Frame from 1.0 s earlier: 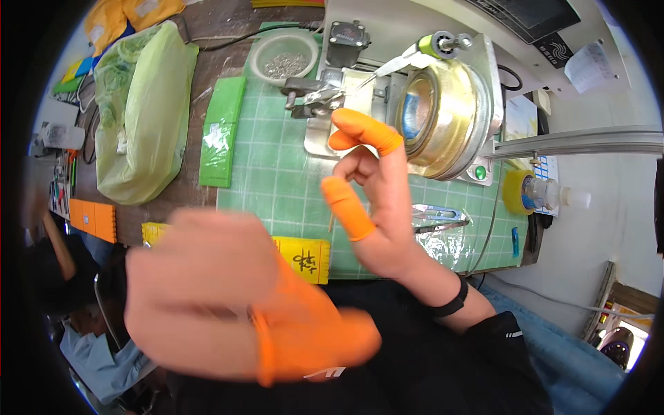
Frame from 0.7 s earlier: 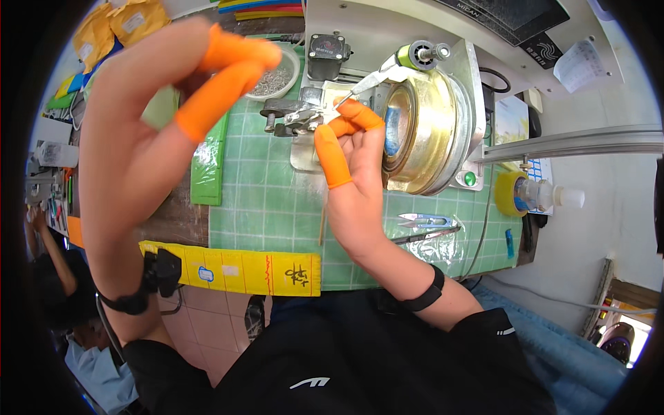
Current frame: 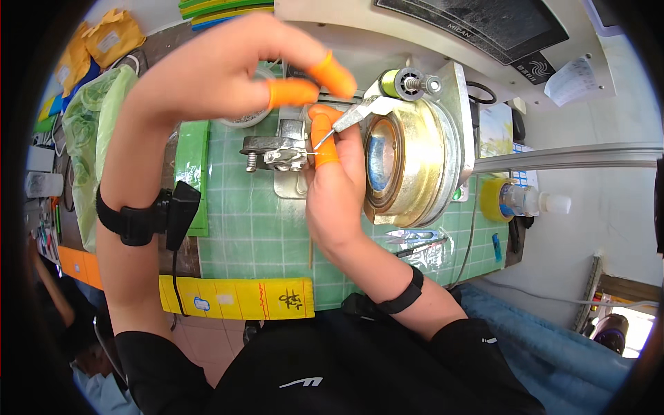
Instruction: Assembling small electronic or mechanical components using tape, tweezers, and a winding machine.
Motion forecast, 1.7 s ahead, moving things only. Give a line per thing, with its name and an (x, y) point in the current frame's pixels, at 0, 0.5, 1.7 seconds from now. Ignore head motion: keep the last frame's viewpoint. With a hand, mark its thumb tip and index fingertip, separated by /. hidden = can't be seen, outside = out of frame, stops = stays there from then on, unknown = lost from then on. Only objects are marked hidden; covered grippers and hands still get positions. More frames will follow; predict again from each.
thin wire strand: (314, 151) (304, 202) (313, 198)
left hand: (316, 100)/(344, 89) (292, 277)/(291, 270) (314, 265)/(317, 257)
right hand: (315, 122)/(313, 109) (328, 176)/(321, 157) (333, 261)/(322, 247)

